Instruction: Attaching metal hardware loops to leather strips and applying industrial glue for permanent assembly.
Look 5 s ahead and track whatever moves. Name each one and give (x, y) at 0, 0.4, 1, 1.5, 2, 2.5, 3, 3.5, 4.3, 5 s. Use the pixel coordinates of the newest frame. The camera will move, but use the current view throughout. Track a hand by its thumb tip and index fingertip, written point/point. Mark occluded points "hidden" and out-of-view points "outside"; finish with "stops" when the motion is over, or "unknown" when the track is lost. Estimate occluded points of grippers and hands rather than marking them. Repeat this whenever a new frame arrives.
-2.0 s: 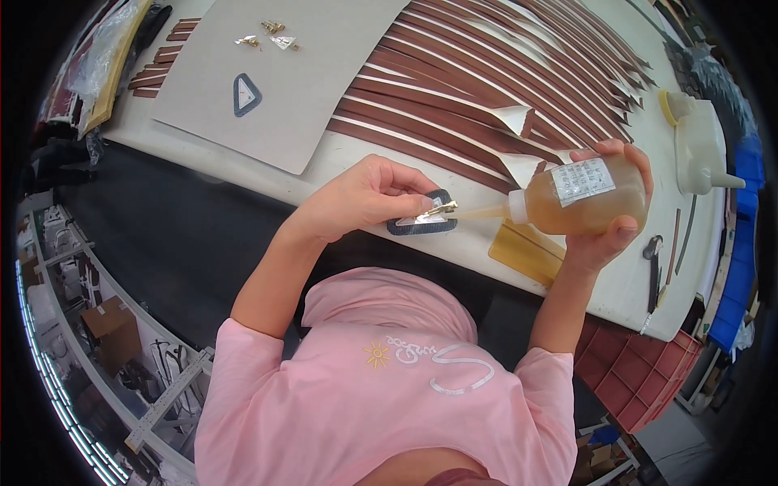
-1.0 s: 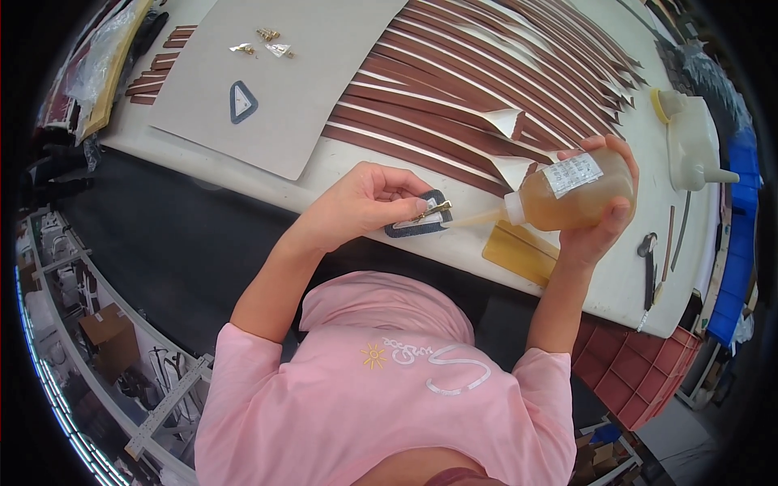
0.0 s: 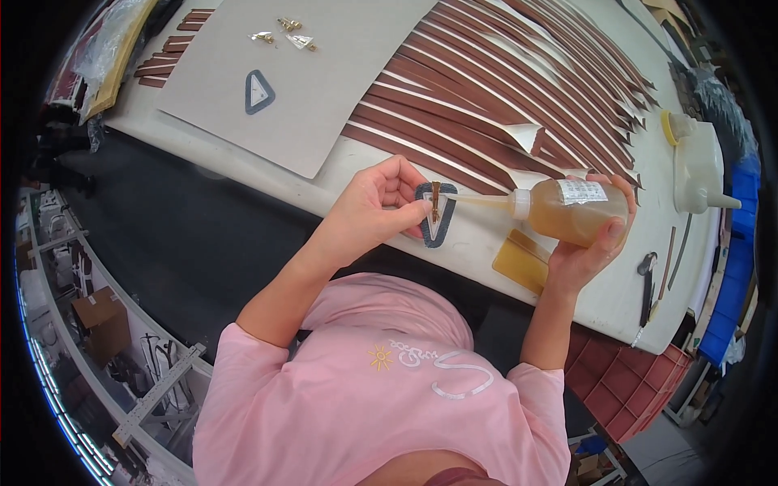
squeeze bottle of amber glue: (569, 209) (567, 210) (563, 213) (562, 215) (559, 219) (569, 210) (565, 212) (562, 218) (617, 230) (568, 218)
dark triangular patch with gold clip: (435, 211) (434, 209) (434, 209) (434, 209) (434, 207) (435, 212) (436, 211) (438, 184) (441, 130) (480, 146)
right hand: (622, 219)/(616, 179) (619, 219)/(614, 179) (616, 221)/(608, 177) (615, 221)/(604, 175) (607, 221)/(601, 176) (624, 217)/(613, 178) (613, 219)/(610, 179) (613, 224)/(606, 179) (636, 207)/(593, 170) (588, 177)/(541, 170)

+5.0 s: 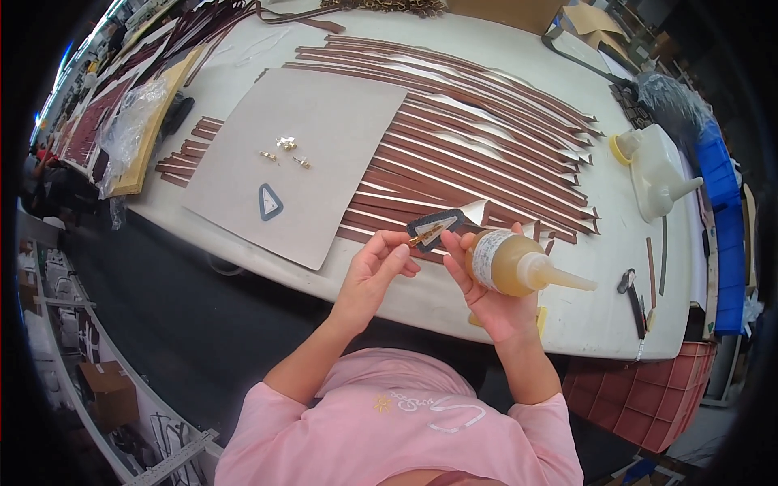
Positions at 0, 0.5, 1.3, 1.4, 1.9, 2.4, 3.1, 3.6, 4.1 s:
squeeze bottle of amber glue: (511, 264) (495, 270) (506, 262) (504, 262) stops
dark triangular patch with gold clip: (433, 228) (424, 252) (397, 287) stops
left hand: (408, 251)/(411, 242) (412, 277)/(413, 275) (394, 311)/(392, 311) stops
right hand: (523, 228)/(477, 235) (511, 226)/(467, 244) (546, 251)/(539, 225) (542, 251)/(536, 226) (539, 253)/(535, 225) (537, 260)/(535, 228) stops

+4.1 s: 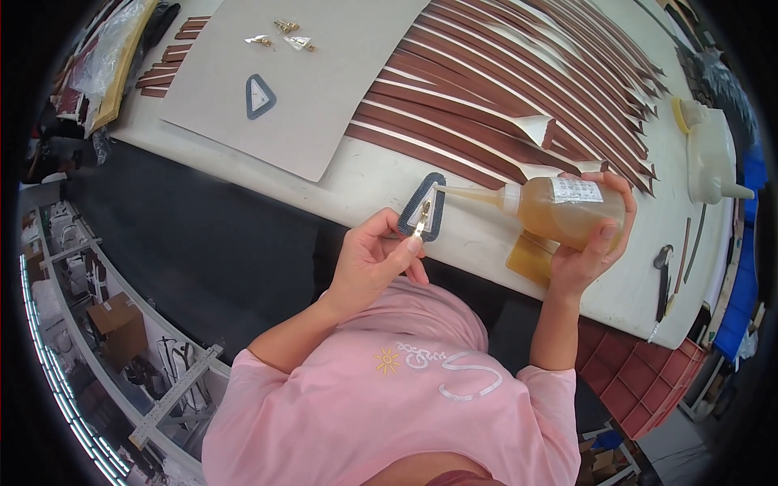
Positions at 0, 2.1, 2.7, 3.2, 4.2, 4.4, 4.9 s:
right hand: (614, 222)/(610, 175) (609, 227)/(597, 176) (628, 231)/(617, 181) (624, 227)/(611, 179) (621, 232)/(606, 158) (616, 230)/(602, 156) (609, 227)/(594, 155)

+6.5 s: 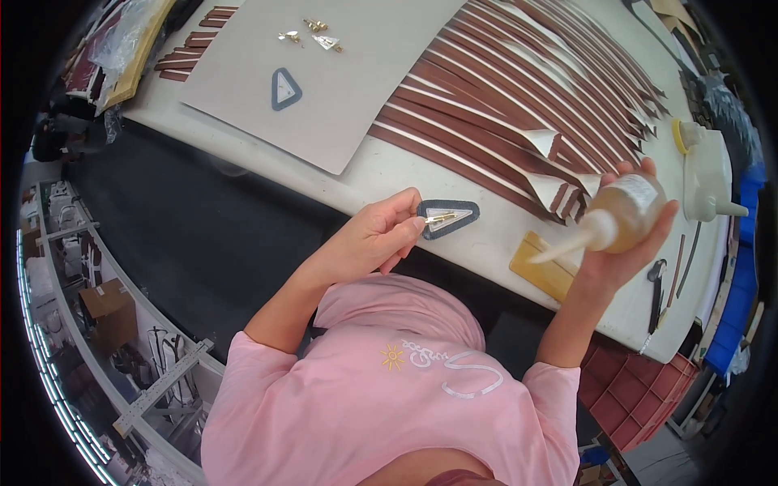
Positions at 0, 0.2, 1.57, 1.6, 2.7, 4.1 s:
squeeze bottle of amber glue: (620, 215) (717, 237) (662, 213) (662, 214) (663, 210) (678, 217)
dark triangular patch with gold clip: (445, 217) (446, 223) (410, 14) stops
left hand: (422, 224)/(410, 235) (423, 228)/(414, 238) (376, 12)/(362, 21) (377, 9)/(365, 19) unknown
right hand: (672, 211)/(642, 163) (715, 233)/(706, 190) (681, 217)/(665, 184) (681, 217)/(665, 184) (682, 216)/(664, 186) (686, 228)/(671, 197)

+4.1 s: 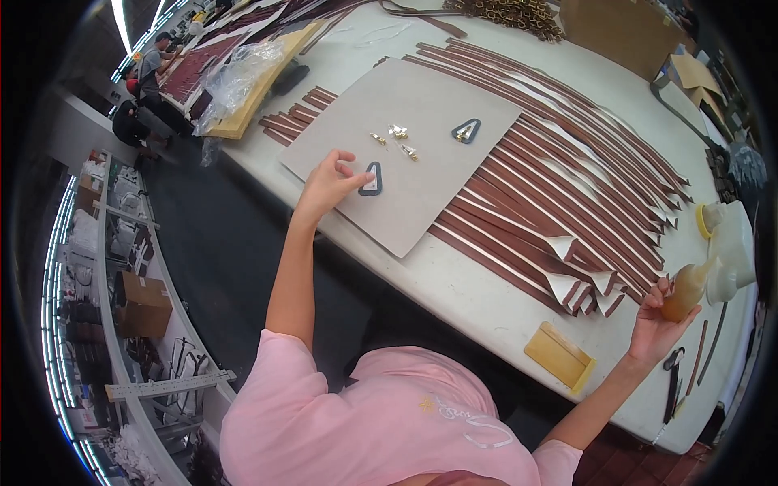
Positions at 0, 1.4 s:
squeeze bottle of amber glue: (686, 292) (651, 335)
small gold metal clip: (378, 139) (510, 295)
left hand: (365, 176)/(355, 163) (501, 317)/(497, 301)
right hand: (693, 299)/(677, 273) (523, 323)/(526, 320)

